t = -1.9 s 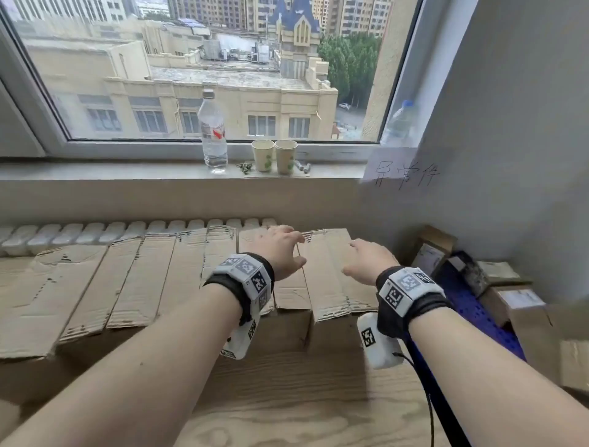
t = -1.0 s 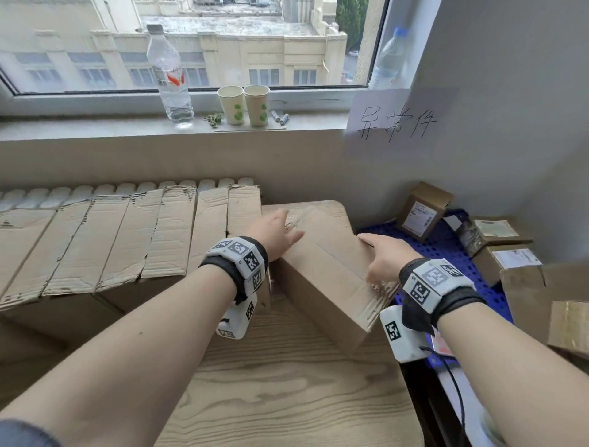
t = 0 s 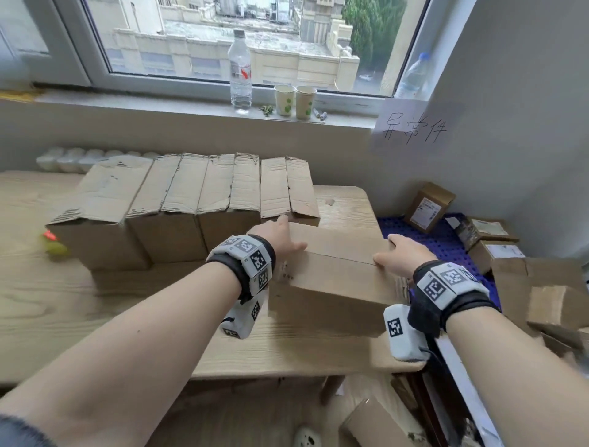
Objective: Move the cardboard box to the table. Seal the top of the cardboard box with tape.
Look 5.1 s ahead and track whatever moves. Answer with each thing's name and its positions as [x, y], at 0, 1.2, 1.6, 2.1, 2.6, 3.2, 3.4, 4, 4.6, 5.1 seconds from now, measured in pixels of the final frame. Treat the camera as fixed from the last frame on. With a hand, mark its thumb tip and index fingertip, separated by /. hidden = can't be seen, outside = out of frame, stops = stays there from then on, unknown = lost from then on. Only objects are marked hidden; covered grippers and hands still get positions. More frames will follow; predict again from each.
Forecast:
closed brown cardboard box: [335, 278] hidden hidden hidden hidden [289, 294] stops
purple and orange tape dispenser: [53, 245] [53, 245] [64, 228] [63, 235] outside [98, 172] [175, 182] [270, 223] [291, 246] [293, 255]
left hand: [305, 240]/[284, 218] outside outside outside outside [49, 164]/[39, 164] [120, 185]/[122, 181] [209, 224]/[209, 225] [212, 248]/[208, 256] [220, 263]/[216, 270]
right hand: [377, 257]/[385, 244] [7, 176]/[1, 174] [61, 210]/[76, 206] [63, 228]/[82, 226] outside/[2, 176] [109, 171]/[105, 145] [180, 187]/[170, 152] [267, 228]/[241, 195] [285, 246]/[256, 223] [287, 253]/[256, 233]

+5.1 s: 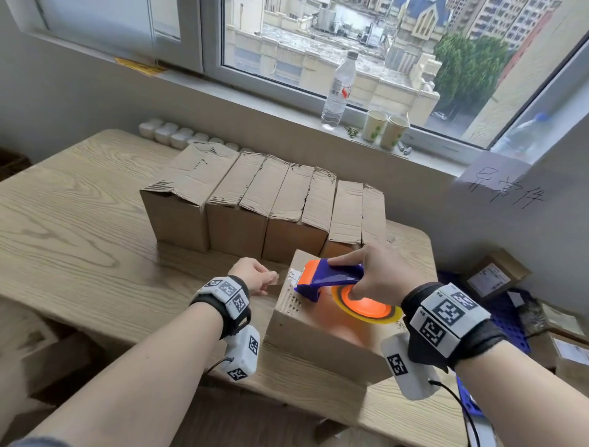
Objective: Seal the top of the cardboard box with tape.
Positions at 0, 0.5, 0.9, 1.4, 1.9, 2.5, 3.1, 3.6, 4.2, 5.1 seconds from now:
closed brown cardboard box: [329, 330] [329, 330] [329, 330] [325, 316] [332, 326] [331, 321] [328, 316] [317, 303] [319, 302] [314, 299]
purple and orange tape dispenser: [357, 292] [354, 292] [362, 293] [418, 316] [418, 317] [425, 317] [473, 337] [472, 341] [520, 368] [474, 360]
left hand: [274, 272]/[271, 278] [293, 254]/[287, 266] [300, 257]/[280, 275] [300, 256]/[280, 273] [353, 290]/[354, 263] [351, 287]/[359, 263] [360, 294]/[360, 264] [393, 307]/[397, 280] [398, 309]/[398, 280] [415, 318]/[415, 283]
right hand: [353, 289]/[324, 258] [352, 290]/[322, 260] [362, 290]/[339, 258] [426, 315]/[384, 284] [423, 315]/[383, 283] [435, 317]/[403, 283] [491, 342]/[447, 307] [491, 341]/[447, 308] [556, 383]/[503, 339] [500, 357]/[455, 326]

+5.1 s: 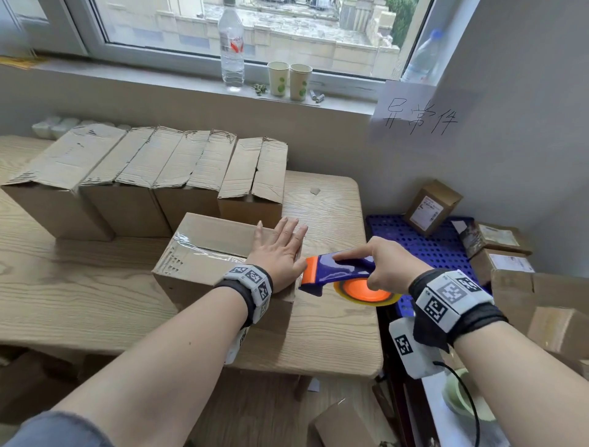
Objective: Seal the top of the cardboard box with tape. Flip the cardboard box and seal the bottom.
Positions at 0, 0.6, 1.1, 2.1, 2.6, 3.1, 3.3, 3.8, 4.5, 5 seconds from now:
closed brown cardboard box: [228, 263] [228, 262] [227, 263] [209, 276] [194, 285] [240, 288] [267, 279] [310, 263] [303, 296] [303, 296]
purple and orange tape dispenser: [355, 280] [367, 287] [347, 284] [286, 253] [276, 284] [309, 283] [333, 265] [352, 229] [337, 233] [329, 245]
left hand: [304, 255]/[305, 222] [307, 264]/[311, 224] [300, 264]/[311, 224] [216, 243]/[205, 211] [208, 262]/[190, 235] [252, 256]/[227, 257] [274, 259]/[251, 263] [294, 231]/[272, 249] [280, 215]/[283, 215] [272, 232]/[269, 233]
right hand: [373, 271]/[331, 252] [384, 282]/[345, 260] [353, 271]/[321, 256] [298, 254]/[298, 248] [285, 282]/[283, 278] [321, 283]/[318, 283] [346, 265]/[344, 264] [361, 228]/[363, 226] [347, 241]/[342, 203] [336, 252]/[321, 200]

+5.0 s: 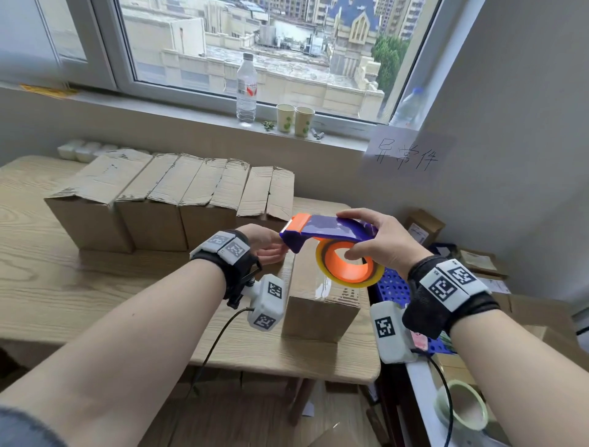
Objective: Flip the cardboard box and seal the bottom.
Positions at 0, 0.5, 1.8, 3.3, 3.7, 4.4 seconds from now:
closed brown cardboard box: [320, 295] [320, 295] [320, 295] [347, 285] [351, 281] [349, 270]
purple and orange tape dispenser: [341, 252] [374, 286] [384, 302] [435, 305] stops
left hand: [290, 243]/[288, 244] [267, 265]/[264, 271] [288, 287]/[267, 298] [327, 285]/[311, 257] [341, 288]/[326, 254] [356, 287]/[358, 261]
right hand: [346, 257]/[334, 216] [384, 290]/[354, 254] [392, 302]/[353, 276] [438, 307]/[396, 281] [438, 304]/[394, 280] [444, 312]/[402, 279]

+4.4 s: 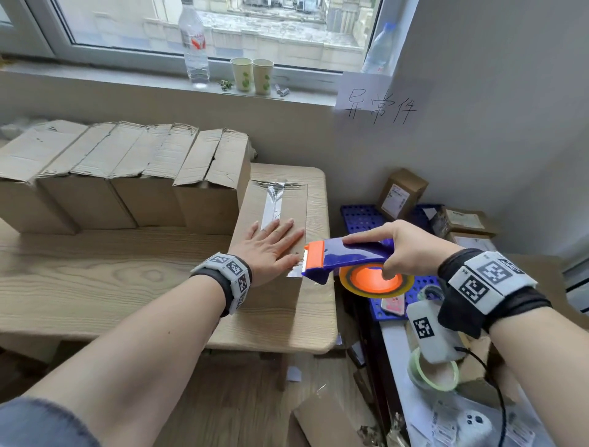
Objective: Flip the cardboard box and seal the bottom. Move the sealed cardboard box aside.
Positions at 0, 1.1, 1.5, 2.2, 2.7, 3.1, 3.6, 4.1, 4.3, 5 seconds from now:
closed brown cardboard box: [273, 235] [271, 234] [273, 234] [240, 240] [240, 240] [240, 240] [246, 233] [254, 234] stops
purple and orange tape dispenser: [364, 268] [359, 278] [377, 293] [222, 224] [149, 271] [159, 282] [144, 263] stops
left hand: [298, 254]/[303, 225] [311, 265]/[304, 224] [308, 270]/[305, 219] [175, 203]/[182, 198] [112, 249]/[122, 224] [135, 241]/[154, 224] [242, 251]/[248, 223] [240, 268]/[251, 231] [234, 271]/[253, 228] [239, 273]/[246, 236]
right hand: [386, 275]/[339, 241] [375, 271]/[332, 250] [385, 285]/[348, 265] [232, 217]/[240, 191] [158, 258]/[174, 249] [171, 257]/[177, 246] [246, 256]/[264, 226] [287, 268]/[268, 239] [306, 264]/[271, 239] [300, 269]/[272, 240]

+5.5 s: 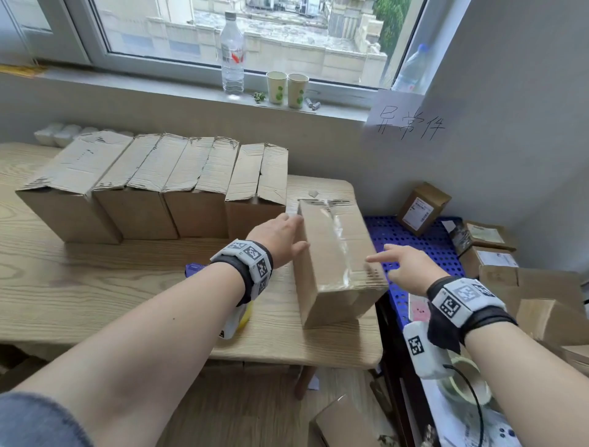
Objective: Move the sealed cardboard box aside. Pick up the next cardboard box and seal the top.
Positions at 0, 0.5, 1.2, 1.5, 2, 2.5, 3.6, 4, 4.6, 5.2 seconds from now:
closed brown cardboard box: [337, 258] [344, 257] [352, 274] [343, 287] [324, 265] [316, 276] stops
purple and orange tape dispenser: [230, 309] [230, 309] [230, 309] [230, 309] [230, 309] [230, 309] [210, 247] [238, 236] [297, 257] [387, 306]
left hand: [310, 240]/[302, 218] [332, 226]/[311, 191] [320, 245]/[305, 227] [313, 249]/[286, 252] [302, 261]/[289, 266] [208, 242]/[209, 244] [163, 228]/[170, 249] [204, 210]/[204, 216] [261, 223]/[259, 227] [274, 270]/[263, 277]
right hand: [391, 271]/[363, 256] [389, 272]/[380, 258] [388, 271]/[387, 227] [392, 269]/[424, 247] [348, 275]/[362, 225] [239, 245]/[232, 237] [225, 236]/[222, 223] [249, 231]/[249, 202] [307, 259]/[293, 207] [384, 302]/[351, 267]

